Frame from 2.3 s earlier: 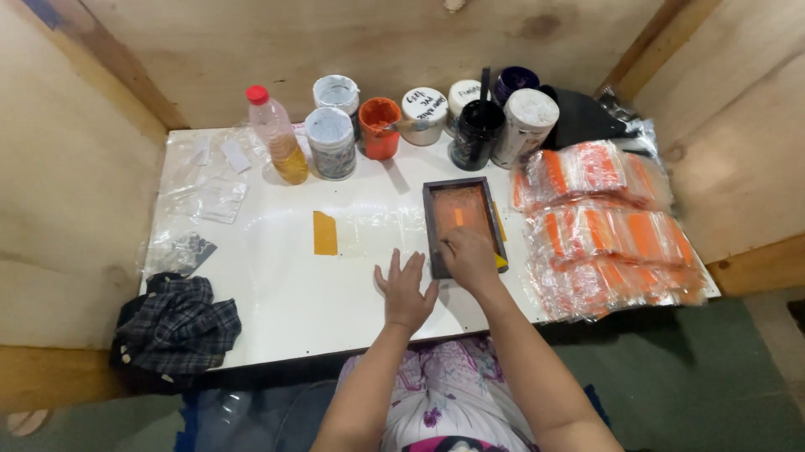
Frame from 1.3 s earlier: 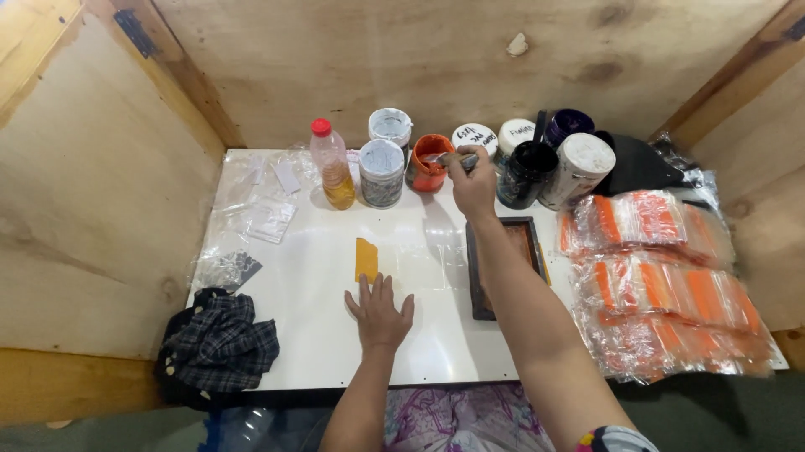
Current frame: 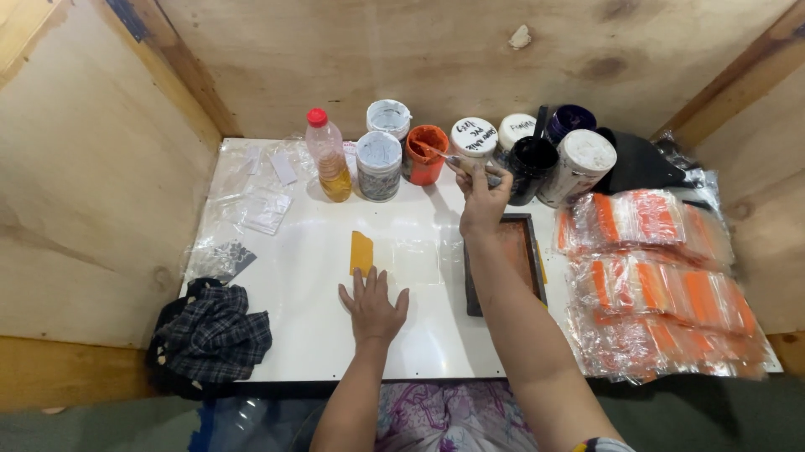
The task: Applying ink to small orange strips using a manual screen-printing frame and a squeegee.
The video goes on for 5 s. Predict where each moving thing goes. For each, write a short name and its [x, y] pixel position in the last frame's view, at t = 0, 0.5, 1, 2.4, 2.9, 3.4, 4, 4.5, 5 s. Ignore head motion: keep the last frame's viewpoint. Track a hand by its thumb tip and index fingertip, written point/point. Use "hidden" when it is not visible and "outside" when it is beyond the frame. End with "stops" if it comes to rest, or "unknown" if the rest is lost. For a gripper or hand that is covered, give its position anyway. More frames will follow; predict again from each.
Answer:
wooden-handled ink spatula: [454, 162] [457, 163] [461, 167] [453, 150] [452, 154] [454, 156] [457, 157] [454, 157] [479, 170]
right hand: [479, 166]/[488, 167] [478, 178]/[493, 172] [486, 191]/[499, 186] [465, 166]/[471, 161] [458, 172]/[467, 168] [476, 176]/[485, 173] [474, 178]/[480, 177] [477, 174]/[485, 174] [508, 200]/[523, 203]

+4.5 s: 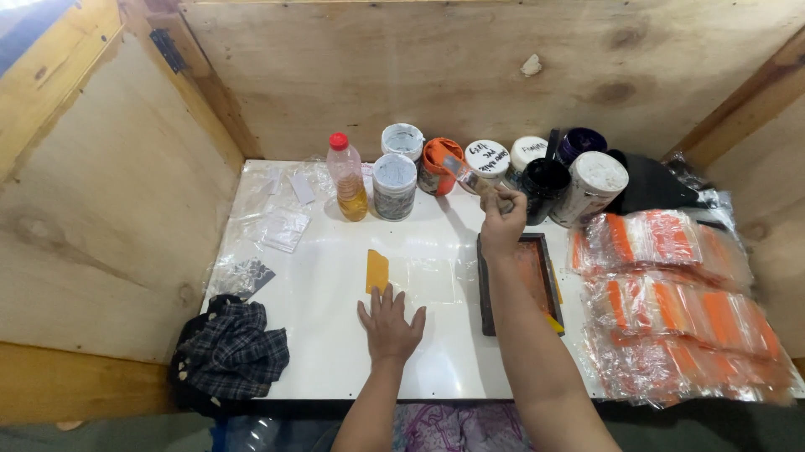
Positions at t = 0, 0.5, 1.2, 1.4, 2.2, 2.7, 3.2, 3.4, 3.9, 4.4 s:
wooden-handled ink spatula: [468, 177] [492, 190] [478, 203] [477, 197] [488, 194] [481, 201] [508, 207] [550, 259] [560, 310] [553, 304]
left hand: [424, 308]/[404, 297] [425, 306]/[404, 296] [424, 307]/[403, 297] [425, 306]/[403, 297] [425, 307]/[403, 297] [424, 307]/[403, 297] [424, 306]/[400, 293] [420, 307]/[399, 293] [509, 350]/[498, 321] [510, 351]/[500, 327]
right hand: [490, 193]/[499, 194] [521, 219]/[537, 222] [495, 241]/[503, 222] [490, 229]/[497, 219] [500, 230]/[511, 219] [485, 235]/[489, 224] [520, 245]/[521, 233] [568, 292]/[575, 279] [581, 345]/[575, 323] [573, 340]/[569, 320]

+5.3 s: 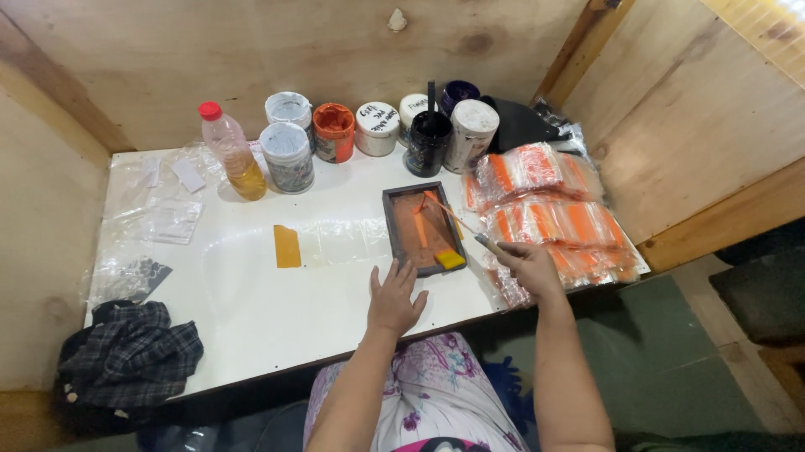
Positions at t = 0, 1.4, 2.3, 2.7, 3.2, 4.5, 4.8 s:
wooden-handled ink spatula: [474, 234] [415, 183] [365, 119] stops
right hand: [494, 254]/[498, 243] [445, 208]/[433, 208] [467, 134]/[449, 129] [475, 195]/[480, 202] [458, 256]/[465, 245] [466, 263]/[469, 256] [455, 270]/[473, 251]

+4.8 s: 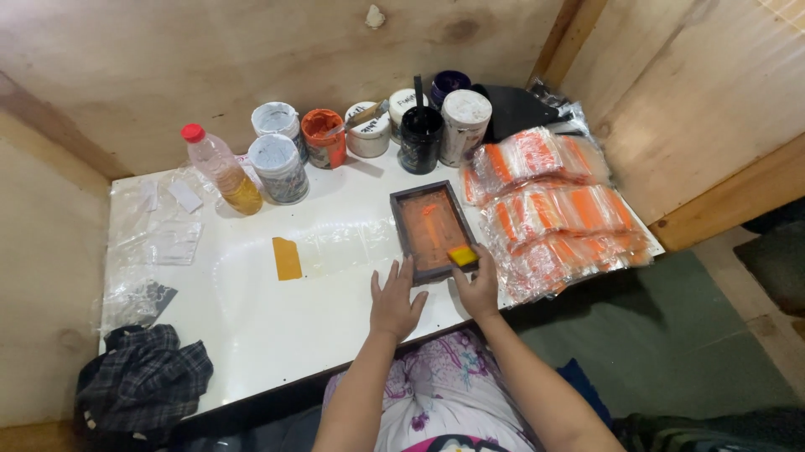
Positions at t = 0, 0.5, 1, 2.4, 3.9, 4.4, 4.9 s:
small yellow squeegee: [463, 255] [446, 256] [383, 267] [442, 253] [437, 247] [450, 245] [464, 242]
dark wooden screen-printing frame: [433, 232] [424, 238] [357, 244] [420, 232] stops
left hand: [426, 291]/[411, 259] [401, 275]/[394, 267] [337, 295]/[326, 285] [407, 282]/[399, 268] [429, 288]/[428, 278] stops
right hand: [454, 268]/[472, 248] [456, 256]/[461, 245] [394, 268]/[399, 251] [454, 252]/[457, 239] [433, 255]/[446, 249] [434, 255]/[446, 247] [471, 237]/[474, 234]

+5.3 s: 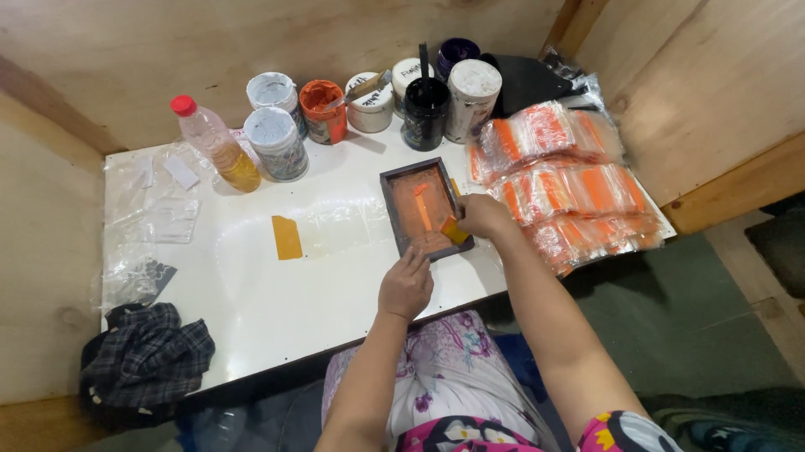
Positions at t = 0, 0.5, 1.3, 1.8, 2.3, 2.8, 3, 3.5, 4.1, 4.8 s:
small yellow squeegee: [454, 230] [442, 219] [337, 238] [327, 249] [326, 253] [308, 254] [311, 254] [334, 244] [362, 235] [344, 234]
dark plaid cloth: [151, 357] [151, 357] [254, 317] [331, 290] [325, 303] [329, 291] [337, 290] [343, 286] [357, 279] [364, 275]
left hand: [430, 272]/[429, 260] [417, 271]/[411, 251] [248, 320]/[238, 323] [325, 274]/[321, 263] [322, 269]/[319, 260] [326, 268]/[321, 258] [328, 257]/[322, 247] [342, 259]/[332, 247] [349, 252]/[337, 236] [347, 241]/[348, 243]
right hand: [462, 226]/[461, 223] [453, 219]/[459, 210] [346, 246]/[342, 233] [333, 259]/[338, 248] [333, 259]/[336, 247] [342, 273]/[350, 247] [359, 264]/[357, 262] [347, 255]/[351, 253] [369, 244]/[374, 224] [382, 235]/[381, 228]

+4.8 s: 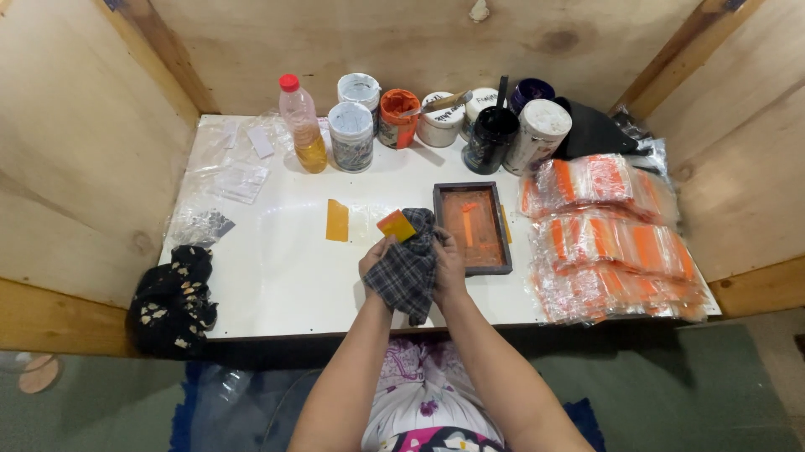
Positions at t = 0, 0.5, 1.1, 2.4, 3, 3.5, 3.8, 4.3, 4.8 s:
small yellow squeegee: [396, 226] [398, 231] [341, 225] [349, 229] [505, 214] [497, 210] [491, 197] [478, 197] [467, 203]
dark plaid cloth: [405, 267] [410, 274] [355, 254] [361, 292] [245, 287] stops
left hand: [399, 231]/[396, 236] [398, 230]/[402, 233] [336, 238]/[348, 240] [343, 239]/[344, 241] [314, 234]/[300, 225] [472, 260]/[451, 223] [464, 278]/[450, 225] [466, 266]/[450, 225] [464, 265]/[451, 225]
right hand: [430, 235]/[430, 229] [425, 242]/[422, 229] [366, 241]/[367, 235] [356, 236]/[357, 233] [507, 210]/[509, 207] [496, 210]/[501, 205] [490, 203]/[490, 198] [487, 202]/[483, 203] [472, 204]/[469, 206]

